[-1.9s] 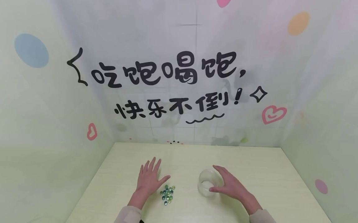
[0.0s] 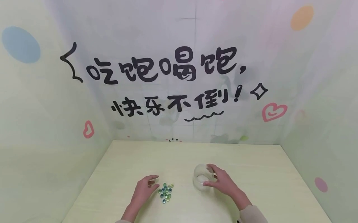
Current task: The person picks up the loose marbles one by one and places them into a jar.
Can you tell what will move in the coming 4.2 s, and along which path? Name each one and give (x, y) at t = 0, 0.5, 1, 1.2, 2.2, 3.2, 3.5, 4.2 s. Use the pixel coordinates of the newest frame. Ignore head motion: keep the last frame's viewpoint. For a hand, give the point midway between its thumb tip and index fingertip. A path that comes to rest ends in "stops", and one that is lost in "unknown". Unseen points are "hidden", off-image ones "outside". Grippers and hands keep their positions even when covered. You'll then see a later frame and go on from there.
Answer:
green glass marble: (159, 191) (159, 191) (159, 191) (160, 190) (158, 189) (159, 185) (160, 184) (163, 181)
left hand: (154, 181) (152, 186) (154, 189) (154, 190) (154, 189) (154, 185) (156, 184) (159, 182)

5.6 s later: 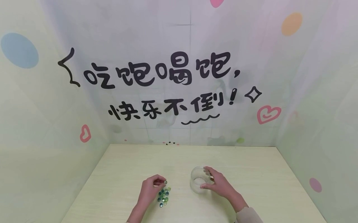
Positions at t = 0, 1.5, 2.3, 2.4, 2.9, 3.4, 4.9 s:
green glass marble: (166, 181) (169, 179) (173, 177) (174, 176) (178, 175) (182, 174) (191, 172)
left hand: (161, 183) (165, 180) (169, 177) (169, 177) (174, 175) (177, 174) (187, 172)

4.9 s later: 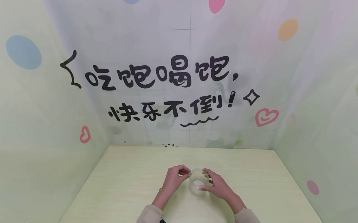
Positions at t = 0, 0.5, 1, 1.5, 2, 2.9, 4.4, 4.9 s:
green glass marble: (190, 173) (193, 173) (194, 172) (196, 171) (197, 170) (204, 183) stops
left hand: (185, 174) (188, 174) (189, 172) (191, 171) (191, 171) (187, 171) (173, 176) (168, 178)

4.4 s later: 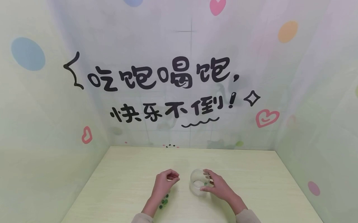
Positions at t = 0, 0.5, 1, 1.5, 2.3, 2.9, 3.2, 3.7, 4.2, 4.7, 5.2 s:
left hand: (174, 177) (169, 178) (165, 181) (160, 186) (153, 195) (153, 199) stops

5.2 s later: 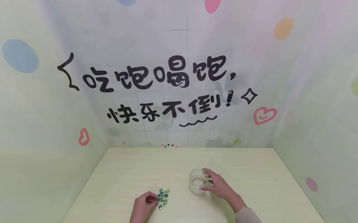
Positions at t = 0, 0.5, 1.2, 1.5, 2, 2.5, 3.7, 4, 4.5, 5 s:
blue glass marble: (158, 199) (158, 196) (161, 193) (162, 192) (167, 190) (176, 185) (185, 180) (187, 180) (190, 177) (192, 177)
left hand: (153, 199) (154, 197) (156, 193) (157, 193) (163, 190) (172, 185) (180, 180) (182, 180) (185, 177) (187, 176)

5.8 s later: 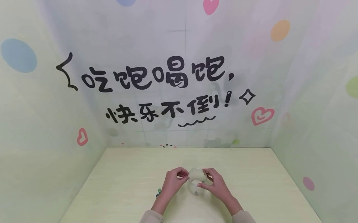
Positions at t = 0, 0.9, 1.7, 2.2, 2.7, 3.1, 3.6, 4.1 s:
left hand: (184, 175) (170, 179) (162, 185) (159, 189) (156, 193) (154, 197) (153, 202) (154, 204)

